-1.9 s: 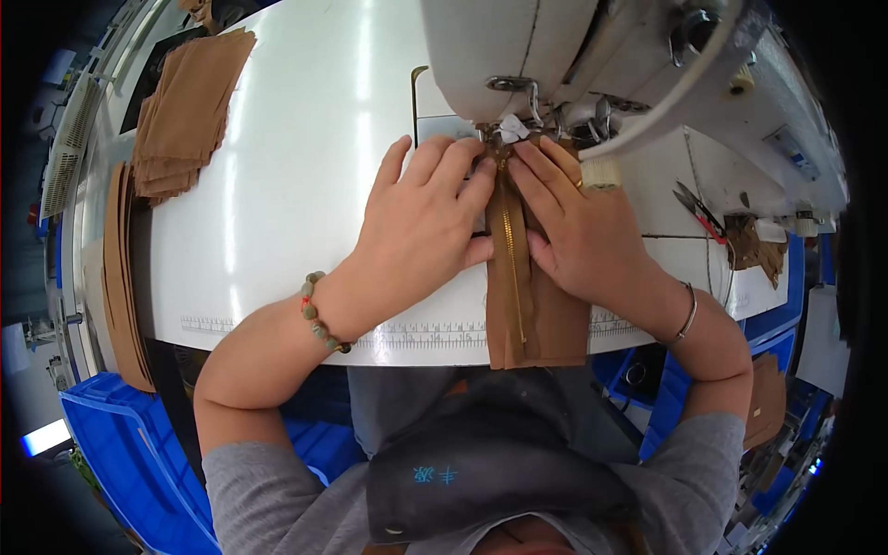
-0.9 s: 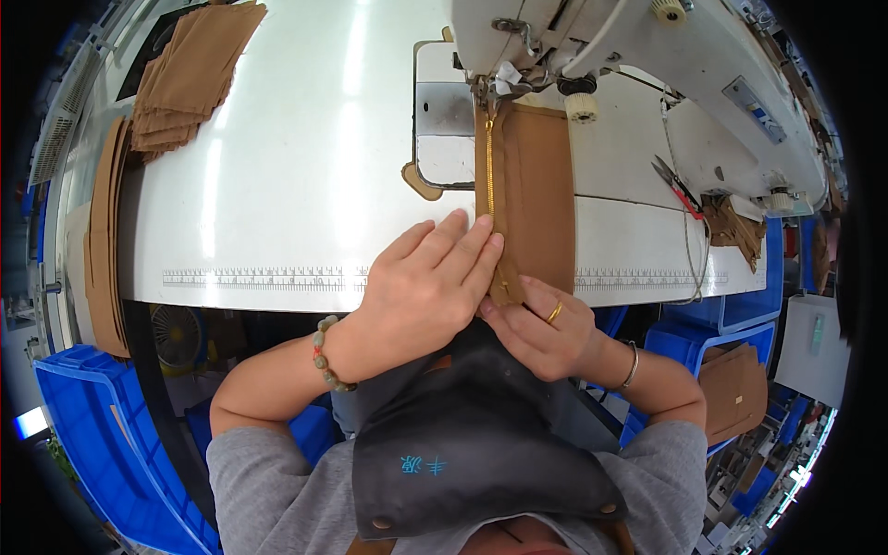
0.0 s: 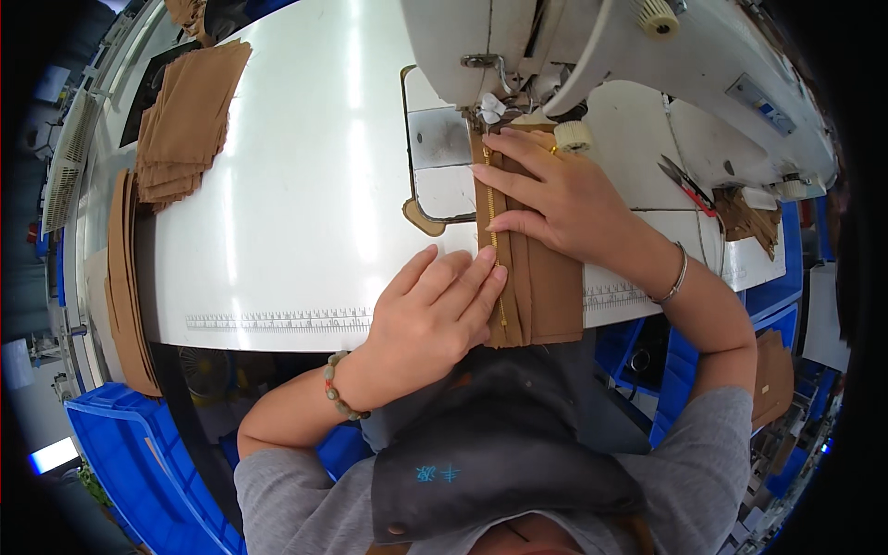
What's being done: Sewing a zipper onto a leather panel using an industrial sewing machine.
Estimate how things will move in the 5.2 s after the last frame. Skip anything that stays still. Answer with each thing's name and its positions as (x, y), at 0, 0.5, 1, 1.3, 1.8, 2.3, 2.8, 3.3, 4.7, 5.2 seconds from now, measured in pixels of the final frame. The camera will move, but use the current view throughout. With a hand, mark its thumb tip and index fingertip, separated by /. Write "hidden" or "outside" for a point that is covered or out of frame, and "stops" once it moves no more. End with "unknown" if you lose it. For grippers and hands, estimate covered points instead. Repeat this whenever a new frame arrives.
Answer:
gold zipper on brown fabric lining: (524, 243) (517, 238) (527, 234) (526, 232) (526, 234) (515, 235) (550, 295) (495, 331) (492, 256) (494, 240)
brown leather panel with zipper slot: (125, 284) (125, 284) (116, 269) (118, 273) (80, 255) (373, 305) (439, 281) (464, 328) (448, 293) (447, 258)
left hand: (469, 322)/(501, 267) (493, 373)/(496, 328) (132, 277)/(121, 275) (134, 294)/(122, 288) (68, 290)/(65, 284) (394, 400)/(438, 308) (461, 393)/(510, 291) (509, 310)/(539, 253) (462, 179)/(466, 130) (454, 128)/(441, 108)
right hand: (492, 227)/(483, 172) (503, 279)/(485, 176) (511, 277)/(491, 168) (513, 278)/(492, 167) (504, 265)/(490, 166) (496, 274)/(487, 170) (501, 251)/(494, 169) (512, 219)/(488, 147) (524, 228)/(503, 179) (517, 231)/(483, 177)

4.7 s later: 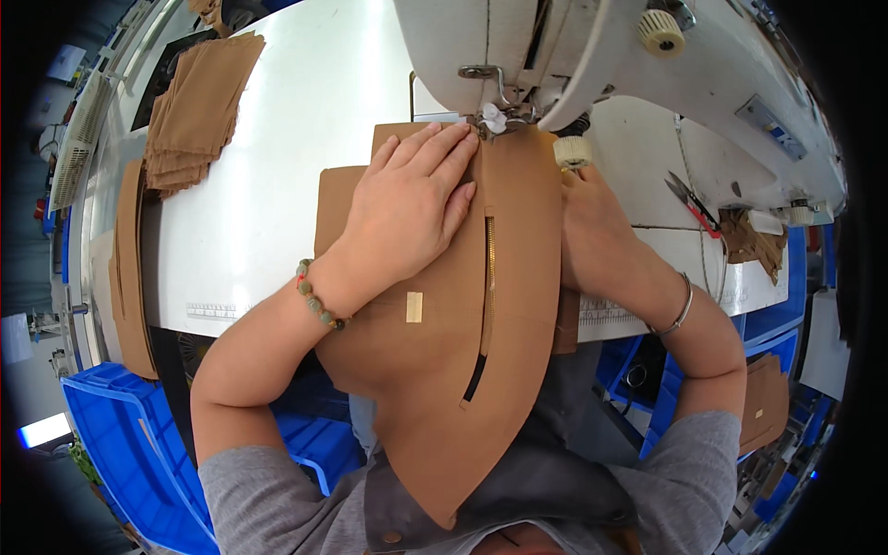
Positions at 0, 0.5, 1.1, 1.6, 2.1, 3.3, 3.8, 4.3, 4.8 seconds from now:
gold zipper on brown fabric lining: (491, 264) (493, 248) stops
brown leather panel with zipper slot: (444, 298) (447, 263) (447, 257) (449, 260) (449, 256) (446, 254) stops
left hand: (465, 185)/(473, 136) (460, 133)/(449, 113) (465, 214)/(469, 155) (463, 216)/(474, 165) (457, 210)/(476, 162) (446, 200)/(480, 162) (449, 198)/(483, 162) (471, 201)/(484, 166) (476, 209)/(481, 165)
right hand: (525, 238)/(507, 188) (518, 241)/(487, 184) (518, 237)/(489, 183) (520, 238)/(491, 187) (518, 240)/(493, 189) (519, 241)/(492, 187) (524, 243)/(494, 193) (565, 162)/(570, 143) (502, 227)/(501, 168)

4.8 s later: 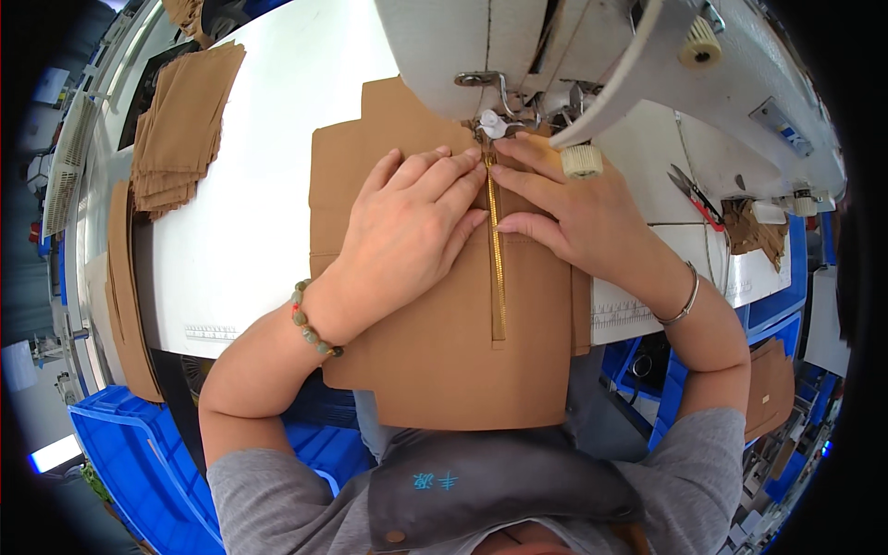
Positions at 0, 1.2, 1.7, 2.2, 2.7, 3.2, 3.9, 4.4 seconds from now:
gold zipper on brown fabric lining: (497, 250) (497, 246) (501, 244) (500, 248) (498, 248) (497, 246) (499, 234) (496, 225)
brown leather panel with zipper slot: (447, 258) (445, 258) (449, 258) (446, 257) (447, 258) (446, 257) (447, 249) (447, 239)
left hand: (474, 215)/(478, 168) (470, 210)/(479, 164) (475, 210)/(478, 165) (469, 223)/(488, 185) (467, 221)/(488, 186) (472, 240)/(477, 178) (475, 222)/(475, 162) (473, 213)/(473, 153)
right hand: (503, 232)/(499, 170) (502, 220)/(501, 173) (596, 100)/(580, 90) (504, 216)/(497, 175) (504, 241)/(498, 182) (504, 270)/(499, 188) (503, 257)/(500, 172) (502, 247)/(495, 162)

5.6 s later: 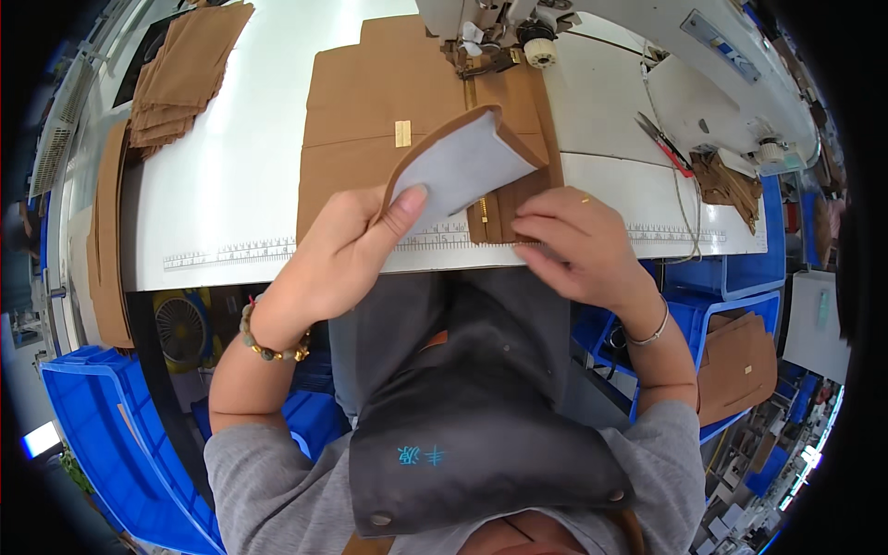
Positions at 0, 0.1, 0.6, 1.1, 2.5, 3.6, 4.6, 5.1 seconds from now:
gold zipper on brown fabric lining: (511, 194) (510, 187) (512, 189) (514, 193) (474, 156) (473, 154) (473, 159) (474, 141)
brown leather panel with zipper slot: (423, 146) (420, 144) (416, 143) (416, 142) (431, 164) (429, 163) (428, 159) (430, 146)
left hand: (420, 195)/(402, 237) (423, 190)/(398, 238) (425, 198)/(407, 236) (426, 202)/(405, 239) (454, 285)/(476, 234) (449, 260)/(470, 222) (462, 250)/(458, 155) (460, 230)/(463, 134)
right hand: (529, 240)/(534, 222) (504, 249)/(500, 228) (501, 253)/(495, 234) (503, 253)/(495, 229) (488, 285)/(479, 262) (495, 271)/(496, 243) (488, 231)/(466, 135) (494, 244)/(490, 152)

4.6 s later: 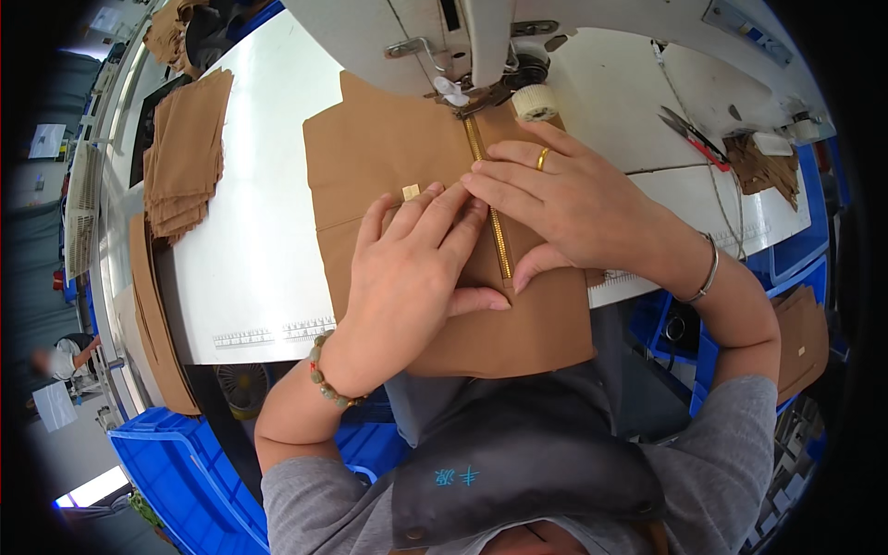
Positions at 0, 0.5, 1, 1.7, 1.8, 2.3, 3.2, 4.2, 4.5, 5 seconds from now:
gold zipper on brown fabric lining: (491, 205) (488, 184) (479, 152) (474, 140) (473, 139) (474, 129) (471, 121) hidden hidden hidden
brown leather panel with zipper slot: (444, 215) (444, 198) (438, 167) (435, 148) (433, 140) (424, 119) (411, 112) (409, 107) stops
left hand: (495, 302)/(474, 204) (490, 282)/(475, 179) (479, 229)/(461, 132) (474, 212)/(461, 154) (471, 197)/(457, 143) (479, 208)/(462, 146) (485, 213)/(463, 143) (481, 192)/(458, 132) (480, 190)/(457, 131) (482, 185)/(456, 128)
right hand: (519, 277)/(478, 183) (528, 288)/(507, 194) (511, 246)/(492, 161) (511, 236)/(496, 174) (507, 225)/(493, 163) (506, 216)/(495, 155) (505, 200)/(490, 147) (501, 178)/(483, 128) (499, 176)/(479, 126) (517, 171)/(508, 126)

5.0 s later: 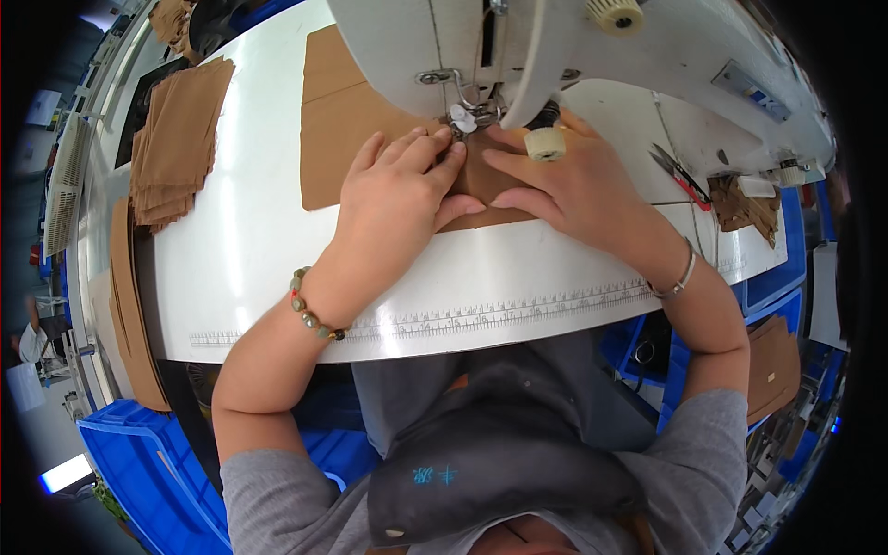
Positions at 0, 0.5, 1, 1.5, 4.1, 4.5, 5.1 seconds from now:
gold zipper on brown fabric lining: hidden (545, 130) (546, 129) (546, 128) (575, 140) (574, 139) (601, 145)
brown leather panel with zipper slot: (409, 118) (405, 111) (405, 112) (405, 112) (550, 136) (551, 132) (585, 151)
left hand: (473, 206)/(454, 148) (483, 206)/(465, 147) (481, 207)/(465, 151) (482, 203)/(463, 146) (482, 183)/(505, 146) (482, 172)/(503, 143) (499, 188)/(538, 151)

